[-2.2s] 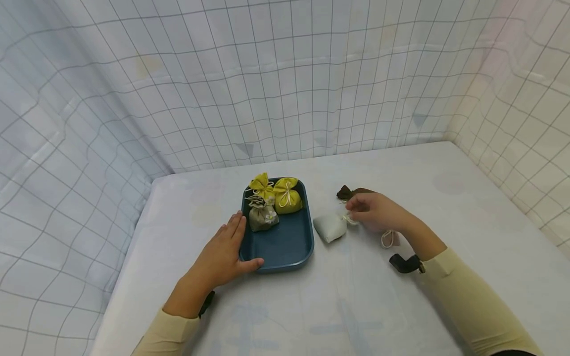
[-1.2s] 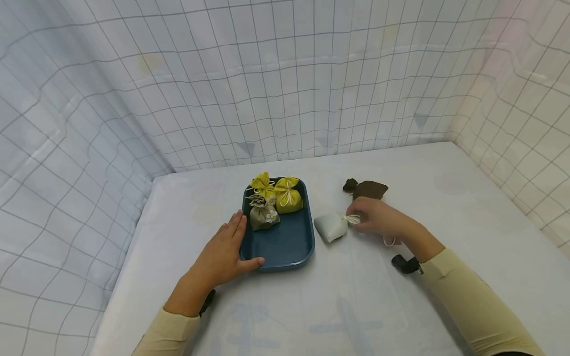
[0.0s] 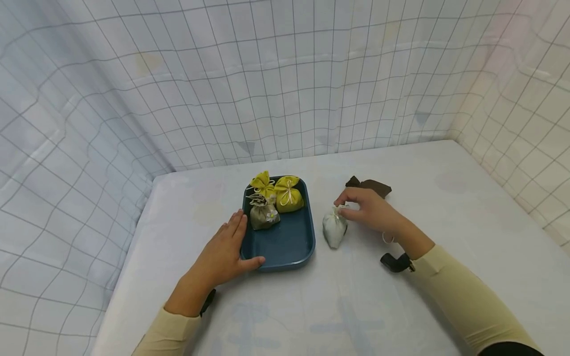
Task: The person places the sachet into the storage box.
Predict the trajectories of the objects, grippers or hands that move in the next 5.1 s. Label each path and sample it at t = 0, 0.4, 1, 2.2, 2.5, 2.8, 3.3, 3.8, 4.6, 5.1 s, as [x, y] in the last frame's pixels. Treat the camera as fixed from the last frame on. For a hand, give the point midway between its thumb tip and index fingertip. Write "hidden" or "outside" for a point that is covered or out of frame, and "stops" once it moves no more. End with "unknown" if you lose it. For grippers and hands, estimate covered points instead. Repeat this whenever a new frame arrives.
pale blue-white sachet: [334, 228] [333, 225] [330, 219] [301, 210] [294, 211] [287, 213] stops
right hand: [329, 210] [326, 208] [318, 201] [286, 190] [276, 191] [271, 193] [270, 198] [270, 199] [277, 194] [311, 189]

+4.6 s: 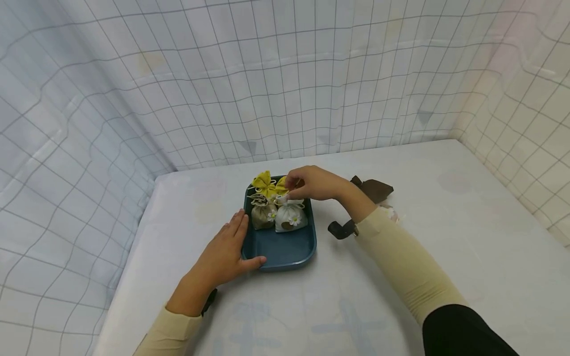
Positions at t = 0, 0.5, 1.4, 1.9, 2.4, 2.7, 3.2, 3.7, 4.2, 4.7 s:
pink sachet: [390, 213] [390, 213] [390, 213] [390, 213] [390, 213] [390, 213] [390, 213] [378, 220] stops
right hand: [278, 194] [312, 189] [368, 208] [385, 216] [389, 227] [389, 230] [384, 235] [381, 236] stops

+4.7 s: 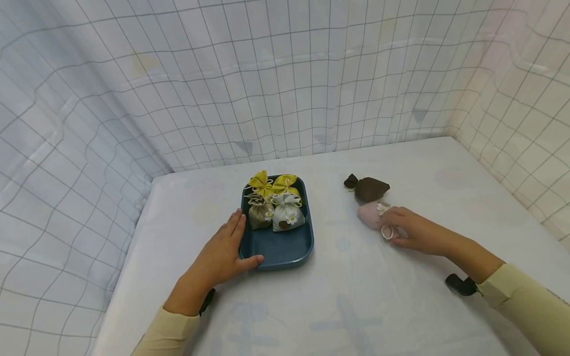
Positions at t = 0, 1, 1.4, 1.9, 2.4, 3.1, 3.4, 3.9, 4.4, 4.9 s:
pink sachet: [373, 216] [371, 215] [369, 215] [370, 216] [370, 216] [375, 224] [368, 224] [354, 219] [338, 209] [323, 206]
right hand: [376, 235] [373, 233] [371, 227] [371, 238] [369, 236] [364, 216] [358, 214] [342, 206] [325, 195] [307, 191]

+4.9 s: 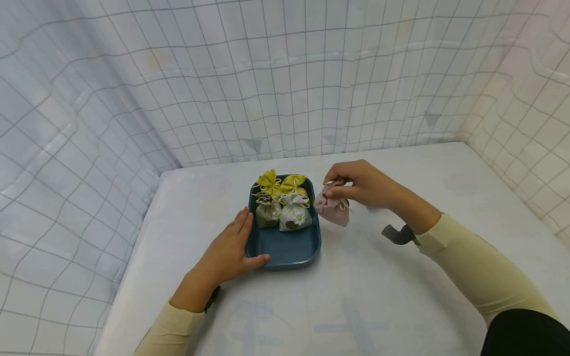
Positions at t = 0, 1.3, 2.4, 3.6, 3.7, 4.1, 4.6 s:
pink sachet: [332, 208] [272, 222] [273, 237] [273, 246] stops
right hand: [317, 193] [252, 213] [252, 227] [295, 183] [304, 181] [338, 169] [350, 165]

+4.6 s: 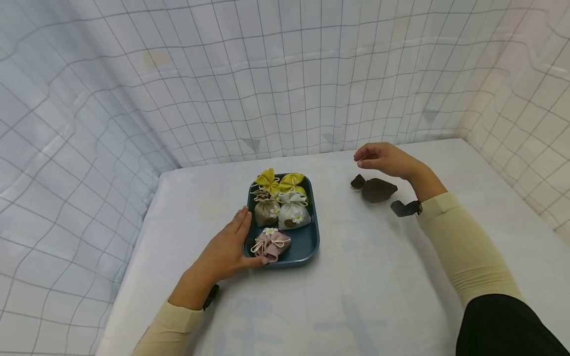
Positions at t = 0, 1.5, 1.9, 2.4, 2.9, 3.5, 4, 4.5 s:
dark brown sachet: [377, 189] [374, 191] [374, 192] [375, 193] [359, 186] [339, 191] [321, 201] [308, 212]
right hand: [347, 163] [345, 181] [347, 181] [350, 176] [343, 164] [324, 167] [308, 179] [294, 191]

